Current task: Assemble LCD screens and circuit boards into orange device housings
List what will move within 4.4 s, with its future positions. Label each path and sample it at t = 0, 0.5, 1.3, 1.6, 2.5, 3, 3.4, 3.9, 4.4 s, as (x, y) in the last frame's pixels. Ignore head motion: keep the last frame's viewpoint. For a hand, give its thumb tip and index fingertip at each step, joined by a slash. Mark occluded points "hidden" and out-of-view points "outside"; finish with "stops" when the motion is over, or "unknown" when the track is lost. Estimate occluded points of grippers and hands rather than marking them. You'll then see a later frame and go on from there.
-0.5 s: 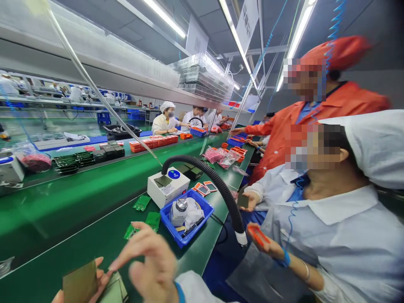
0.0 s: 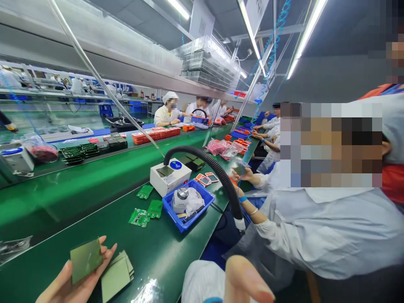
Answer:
square LCD screen: hidden (88, 260) (100, 285) (104, 282) (108, 280) (109, 278) (109, 280) (107, 282) (93, 291)

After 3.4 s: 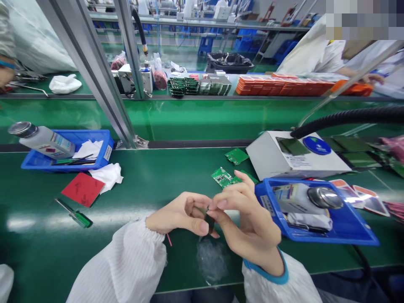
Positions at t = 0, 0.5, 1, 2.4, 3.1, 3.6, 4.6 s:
square LCD screen: (208, 221) (205, 221) (198, 224) (188, 227) (188, 214) (189, 213) (174, 185)
clear protective film: hidden hidden (210, 225) hidden (215, 261) (211, 258) hidden
left hand: (212, 231)/(221, 217) (204, 225)/(221, 218) (183, 227)/(219, 212) (164, 231)/(210, 211) (171, 222)/(207, 197) (172, 221)/(207, 195) (164, 177)/(179, 165)
right hand: (216, 205)/(218, 215) (217, 205)/(221, 216) (224, 218)/(247, 231) (276, 210)/(288, 200) (225, 248)/(241, 257) (224, 244)/(231, 256) (183, 267)/(196, 232)

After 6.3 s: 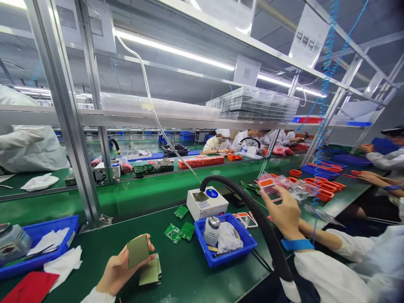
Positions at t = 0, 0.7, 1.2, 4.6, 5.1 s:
square LCD screen: (138, 250) outside (183, 302) outside outside
orange device housing: (270, 189) outside (205, 289) hidden outside
left hand: (127, 248)/(143, 237) outside outside/(196, 278) unknown
right hand: (267, 187)/(272, 185) (200, 282)/(181, 301) (232, 299)/(226, 290) outside outside

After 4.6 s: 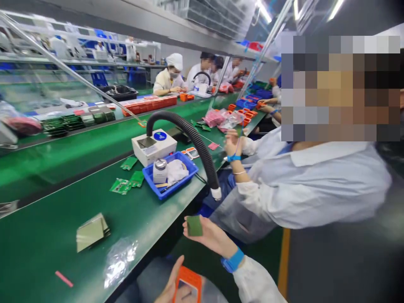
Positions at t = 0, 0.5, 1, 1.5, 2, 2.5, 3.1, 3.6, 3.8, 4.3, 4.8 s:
square LCD screen: (194, 226) (222, 215) (221, 215) (219, 215) (223, 215) (228, 223) (233, 257) (223, 249) (212, 243) (162, 253) (153, 264)
orange device housing: hidden (195, 262) (216, 243) (218, 244) (222, 236) (226, 218) (237, 227) (204, 227) (190, 242) (158, 269) (159, 268)
right hand: (200, 216)/(186, 219) (227, 204)/(213, 209) (224, 205)/(214, 208) (221, 206)/(213, 207) (224, 207)/(215, 206) (228, 212)/(223, 214) (241, 251)/(223, 247) (233, 241)/(212, 233) (220, 237)/(200, 224) (153, 269)/(168, 224) (140, 271)/(159, 224)

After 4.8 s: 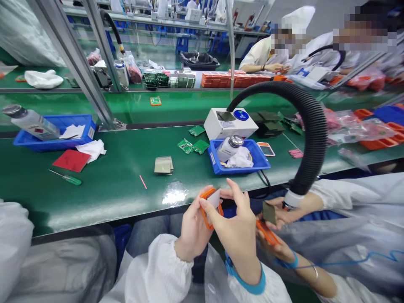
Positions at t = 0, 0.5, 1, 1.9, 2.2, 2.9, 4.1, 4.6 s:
square LCD screen: (213, 201) (212, 204) (214, 214) (214, 228) (198, 228) (139, 229) (147, 233) (155, 234)
orange device housing: (210, 208) (212, 208) (214, 218) (214, 227) (201, 225) (139, 227) (147, 229) (156, 228)
thin pink connector strip: (143, 181) (143, 181) (143, 181) (143, 181) (143, 181) (143, 181) (150, 236) (162, 238)
left hand: (201, 195)/(209, 188) (199, 193)/(212, 189) (202, 196)/(224, 200) (203, 200)/(226, 207) (192, 203)/(210, 205) (139, 233)/(145, 202) (128, 250)/(154, 200) (140, 250)/(162, 206)
right hand: (204, 198)/(225, 179) (201, 202)/(222, 182) (213, 218)/(219, 194) (215, 237)/(210, 212) (209, 230)/(205, 205) (149, 174)/(150, 176) (162, 232)/(144, 240) (174, 232)/(159, 240)

